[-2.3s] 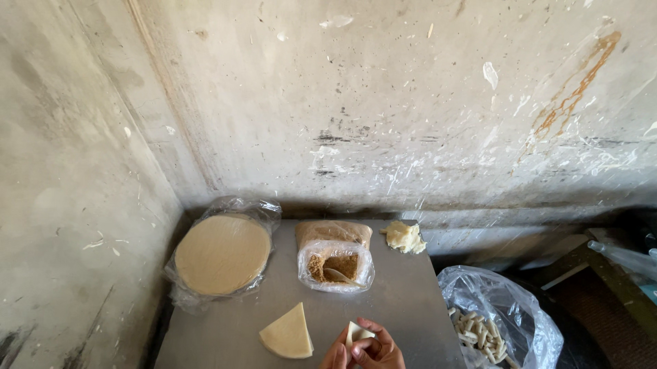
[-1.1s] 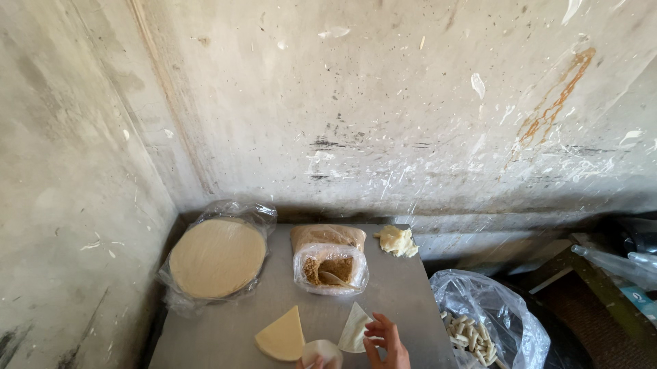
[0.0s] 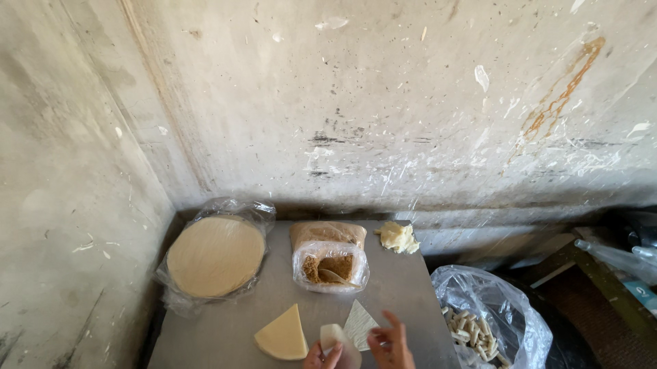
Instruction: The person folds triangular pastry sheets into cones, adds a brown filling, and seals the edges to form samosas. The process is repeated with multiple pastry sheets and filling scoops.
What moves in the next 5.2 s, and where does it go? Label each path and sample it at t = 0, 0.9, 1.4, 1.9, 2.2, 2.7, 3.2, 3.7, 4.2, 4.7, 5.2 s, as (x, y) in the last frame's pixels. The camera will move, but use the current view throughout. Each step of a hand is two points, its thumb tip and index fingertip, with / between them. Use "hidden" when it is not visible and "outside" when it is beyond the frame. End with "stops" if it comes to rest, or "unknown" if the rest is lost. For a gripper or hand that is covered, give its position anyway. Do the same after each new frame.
triangular pastry sheet: (341, 346) (386, 340) (362, 341) (362, 338) (366, 341) stops
thin triangular pastry sheet: hidden (294, 306) (285, 333) stops
left hand: (340, 340)/(336, 332) (309, 317)/(294, 299) (349, 336)/(346, 332) (352, 338)/(337, 326) (353, 335)/(343, 333) (353, 341)/(340, 334) (349, 344)/(335, 329) stops
right hand: (371, 339)/(387, 311) (387, 335)/(417, 317) (372, 335)/(390, 313) (372, 335)/(387, 309) (371, 339)/(391, 309) (397, 300)/(402, 285) (416, 262)/(410, 237) (412, 279)/(404, 264) (419, 262)/(408, 238) (379, 324)/(364, 311) (381, 322)/(356, 309)

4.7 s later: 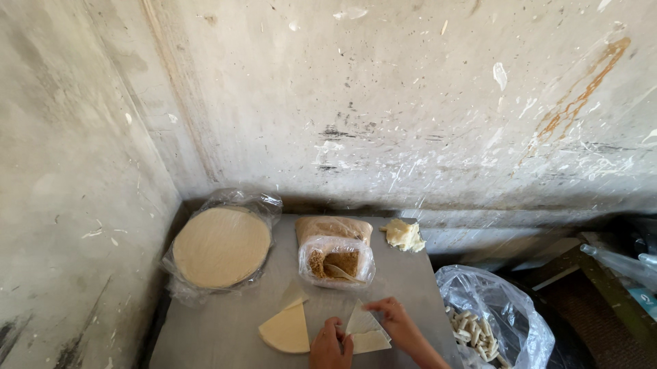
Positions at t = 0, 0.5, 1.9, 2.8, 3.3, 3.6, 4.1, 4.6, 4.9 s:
small plastic spoon: (341, 273) (341, 273) (341, 273) (343, 273) (370, 315) (377, 340) (377, 342) (342, 278) (342, 276)
left hand: (351, 338)/(339, 322) (349, 337)/(339, 324) (349, 338)/(340, 324) (349, 338)/(340, 326) (350, 344)/(341, 323) (351, 346)/(342, 323) (358, 353)/(344, 324) (349, 348)/(340, 321) (351, 353)/(343, 326)
right hand: (382, 321)/(367, 308) (383, 320)/(359, 306) (380, 327)/(358, 302) (362, 281)/(370, 267) (397, 324)/(404, 307) (405, 347)/(414, 329) (415, 356)/(411, 346) (351, 297)/(358, 270) (382, 334)/(391, 305)

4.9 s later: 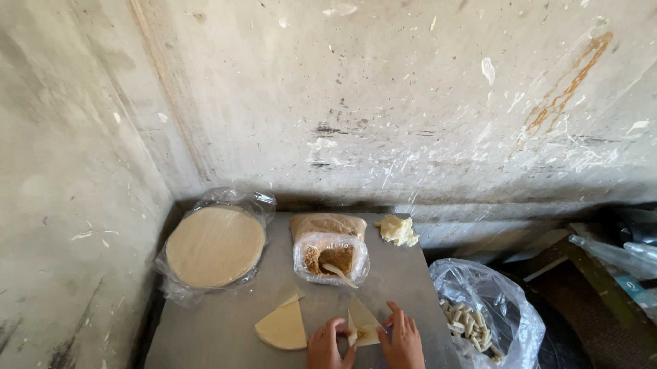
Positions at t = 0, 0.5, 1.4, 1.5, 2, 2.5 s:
triangular pastry sheet: (362, 321) (358, 320) (357, 313) (358, 312) (358, 320) (355, 305)
left hand: (350, 348)/(341, 321) (349, 346)/(350, 338) (350, 328)/(348, 324) (352, 332)/(349, 325) (351, 319)/(345, 315) (348, 296)/(338, 288)
right hand: (380, 328)/(389, 299) (369, 337)/(386, 304) (364, 327)/(364, 310) (364, 330)/(366, 309) (364, 320)/(368, 306) (371, 319)/(360, 299)

